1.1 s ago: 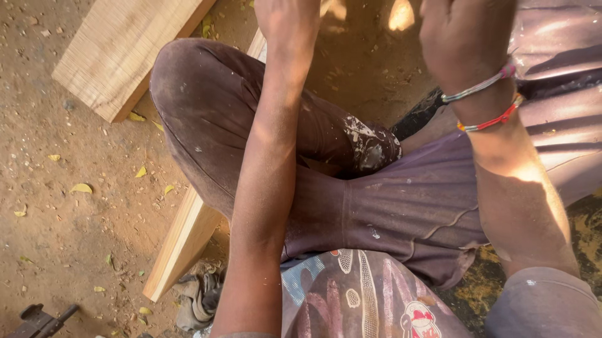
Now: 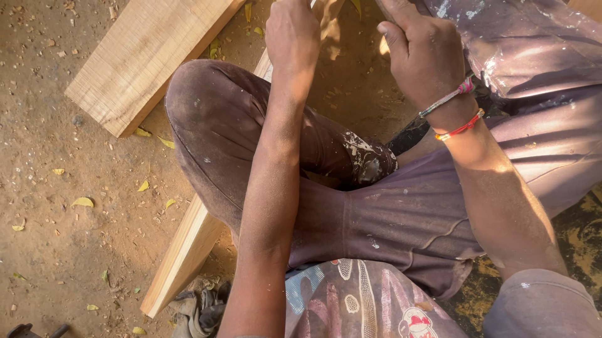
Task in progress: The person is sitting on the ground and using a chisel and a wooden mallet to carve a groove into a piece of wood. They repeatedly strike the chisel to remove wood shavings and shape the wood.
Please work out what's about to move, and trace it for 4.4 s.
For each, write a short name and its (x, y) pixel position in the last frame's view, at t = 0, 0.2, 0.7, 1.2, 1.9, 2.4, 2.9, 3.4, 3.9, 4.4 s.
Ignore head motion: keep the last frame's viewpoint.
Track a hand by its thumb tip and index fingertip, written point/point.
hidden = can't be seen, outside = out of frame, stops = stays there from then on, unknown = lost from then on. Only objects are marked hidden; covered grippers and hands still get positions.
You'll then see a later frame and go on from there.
small hammer with wooden handle: (387, 8) (388, 6) hidden hidden (444, 1) outside outside outside outside outside
long steel nail: (313, 4) (313, 1) hidden hidden hidden (404, 7) outside outside outside outside
left hand: (296, 4)/(301, 8) (300, 11)/(301, 11) (310, 12)/(307, 19) unknown
right hand: (383, 25)/outside (384, 20)/outside (394, 31)/(387, 36) (415, 15)/(415, 37) outside/(411, 8) outside outside outside outside outside

